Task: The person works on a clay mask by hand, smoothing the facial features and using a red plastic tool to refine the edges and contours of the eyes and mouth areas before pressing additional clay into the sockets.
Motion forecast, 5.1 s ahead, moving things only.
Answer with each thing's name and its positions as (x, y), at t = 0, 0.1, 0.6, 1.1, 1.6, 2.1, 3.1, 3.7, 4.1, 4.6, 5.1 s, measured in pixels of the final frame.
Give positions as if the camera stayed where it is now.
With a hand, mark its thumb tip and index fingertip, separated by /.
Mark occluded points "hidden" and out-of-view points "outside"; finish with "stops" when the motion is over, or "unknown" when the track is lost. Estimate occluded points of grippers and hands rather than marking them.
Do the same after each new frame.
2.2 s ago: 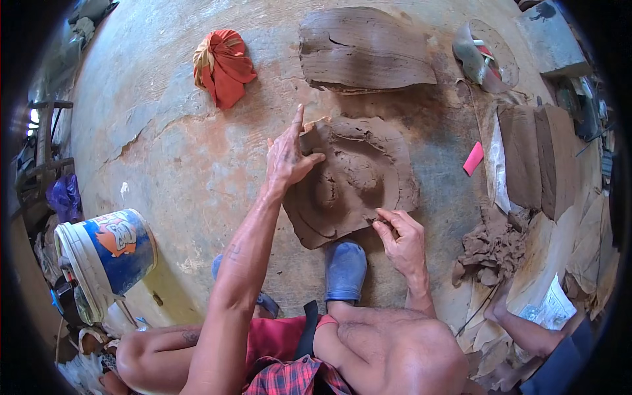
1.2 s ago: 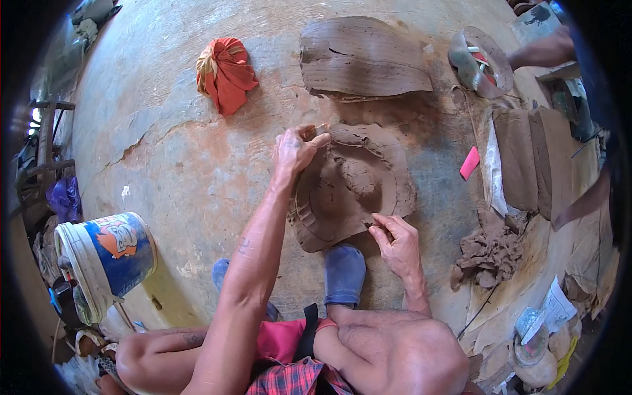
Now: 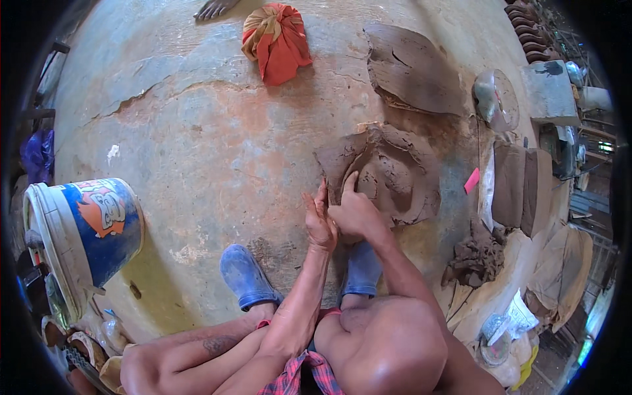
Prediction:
right hand: (336, 208)/(366, 173) (338, 222)/(364, 185) (372, 232)/(363, 185) (385, 248)/(363, 206) (379, 257)/(364, 215) (402, 249)/(389, 211) (375, 259)/(374, 215) (383, 234)/(384, 215) (401, 213)/(401, 197) (395, 221)/(394, 207) (394, 220)/(393, 206)

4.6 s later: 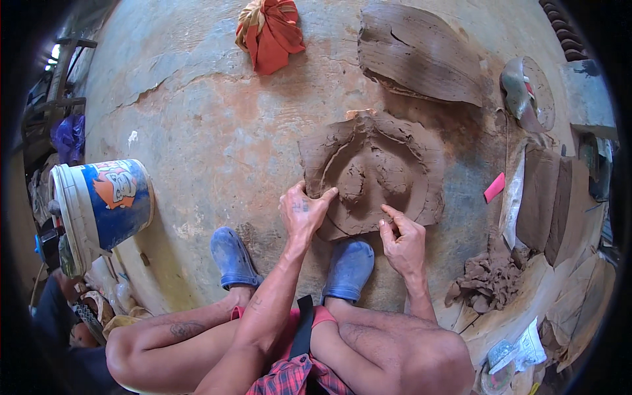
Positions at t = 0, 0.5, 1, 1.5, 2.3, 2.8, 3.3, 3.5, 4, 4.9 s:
left hand: (328, 193)/(311, 185) (333, 176)/(299, 159) (342, 156)/(286, 132) (328, 157)/(282, 130) (304, 172)/(300, 153) (307, 171)/(303, 154) (309, 170)/(306, 152) (311, 170)/(308, 153) (312, 175)/(310, 156) (304, 175)/(303, 155)
right hand: (383, 223)/(384, 206) (381, 222)/(384, 205) (373, 219)/(375, 203) (371, 186)/(380, 155) (358, 155)/(324, 105) (371, 144)/(352, 107) (374, 136)/(366, 111) (376, 133)/(368, 112) (376, 127)/(371, 113) (376, 113)/(370, 98)

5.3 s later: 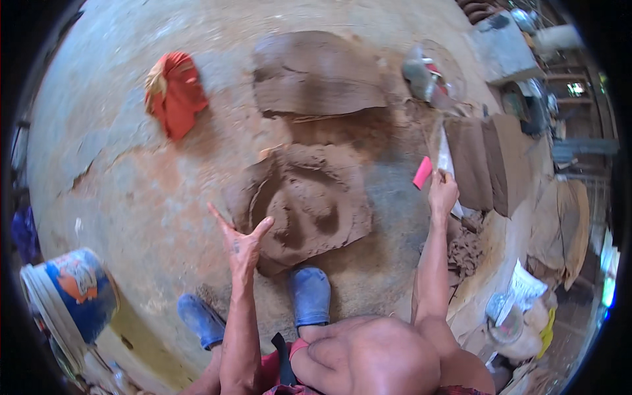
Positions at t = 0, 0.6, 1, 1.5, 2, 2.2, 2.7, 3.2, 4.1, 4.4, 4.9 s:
red plastic scraper: (423, 173) (419, 182) (416, 179) (298, 187) (289, 186) (289, 189) (290, 200) (309, 185) (320, 182) (337, 205) (397, 179)
rolled clay piece: hidden hidden hidden hidden hidden hidden (280, 210) (267, 187) hidden hidden hidden
small clay lump: hidden hidden hidden hidden hidden hidden hidden hidden (319, 203) (323, 210) (283, 195)
left hand: (269, 218)/(206, 203) (283, 217)/(213, 195) (284, 207)/(225, 162) unknown
right hand: (430, 171)/(438, 166) (416, 179)/(431, 169) (422, 181)/(422, 177) (309, 188)/(306, 176) (302, 187)/(292, 178) (301, 188)/(290, 179) (299, 205)/(285, 194) (316, 189)/(306, 180) (336, 177)/(321, 171) (342, 199)/(329, 195) (402, 178)/(402, 167)

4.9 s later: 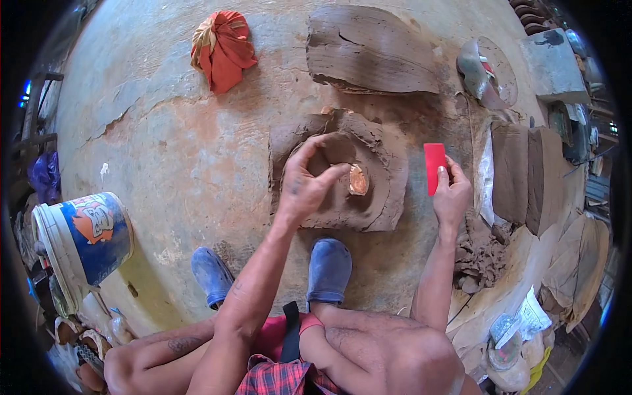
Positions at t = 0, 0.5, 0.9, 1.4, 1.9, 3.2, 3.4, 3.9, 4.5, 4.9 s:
red plastic scraper: (434, 168) (426, 204) stops
rolled clay piece: hidden hidden hidden hidden hidden (343, 117) (350, 131) (318, 161) (321, 172) (329, 173)
small clay lump: (318, 163) (370, 201) (428, 193) stops
left hand: (348, 166)/(340, 141) (392, 202)/(388, 201) (379, 167)/(404, 149) (422, 197)/(405, 103) (386, 221)/(388, 96) (269, 72)/(341, 48) (264, 84)/(296, 48) (241, 178)/(265, 156) (257, 200)/(269, 176) (262, 195)/(272, 174)
right hand: (441, 167)/(442, 156) (446, 189)/(446, 182) (403, 212)/(414, 135) (412, 236)/(426, 129) (398, 205)/(423, 118) (354, 133)/(391, 85) (370, 128)/(373, 104) (342, 167)/(330, 153) (340, 177)/(330, 164) (339, 184)/(335, 170)

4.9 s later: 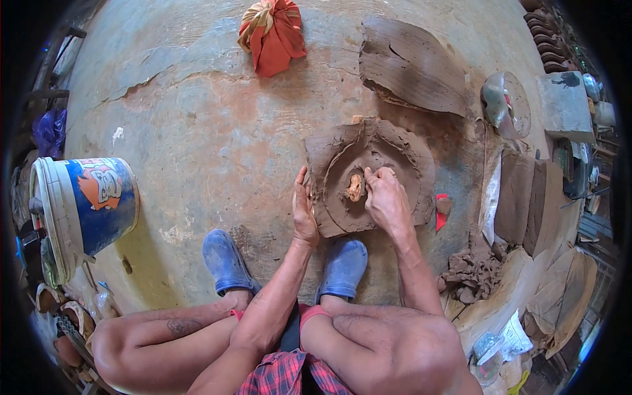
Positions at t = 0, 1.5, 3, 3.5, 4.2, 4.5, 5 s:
rolled clay piece: (359, 174) (359, 195) (344, 208) (336, 197) (337, 185) (279, 167) (279, 175)
left hand: (295, 184)/(304, 166) (336, 190)/(330, 174) (335, 219)/(334, 207) (325, 203)/(328, 190) (327, 185)/(335, 172) (291, 160)/(289, 147) (290, 168)/(287, 160)
right hand: (368, 185)/(365, 172) (357, 212)/(365, 195) (357, 211)/(348, 161) (346, 206)/(365, 162) (341, 195)/(373, 166) (336, 187)/(369, 166) (342, 180)/(370, 167)

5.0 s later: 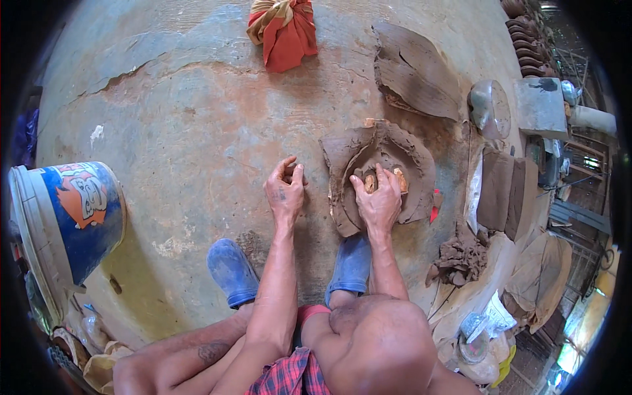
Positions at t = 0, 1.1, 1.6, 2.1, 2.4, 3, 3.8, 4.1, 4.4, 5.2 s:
left hand: (300, 167)/(295, 159) (304, 161)/(299, 159) (329, 175)/(329, 171) (327, 174)/(330, 173) (327, 171)/(332, 177) (324, 171)/(328, 177) (322, 176)/(328, 174) (317, 175)/(325, 174) (313, 176)/(322, 174) (298, 177)/(306, 178)
right hand: (355, 179)/(380, 166) (388, 157)/(391, 166) (375, 180)/(377, 160) (375, 179)/(373, 158) (370, 196)/(369, 163) (375, 216)/(359, 190) (354, 208)/(401, 167) (357, 212)/(396, 159) (367, 214)/(388, 152) (365, 218)/(375, 188)

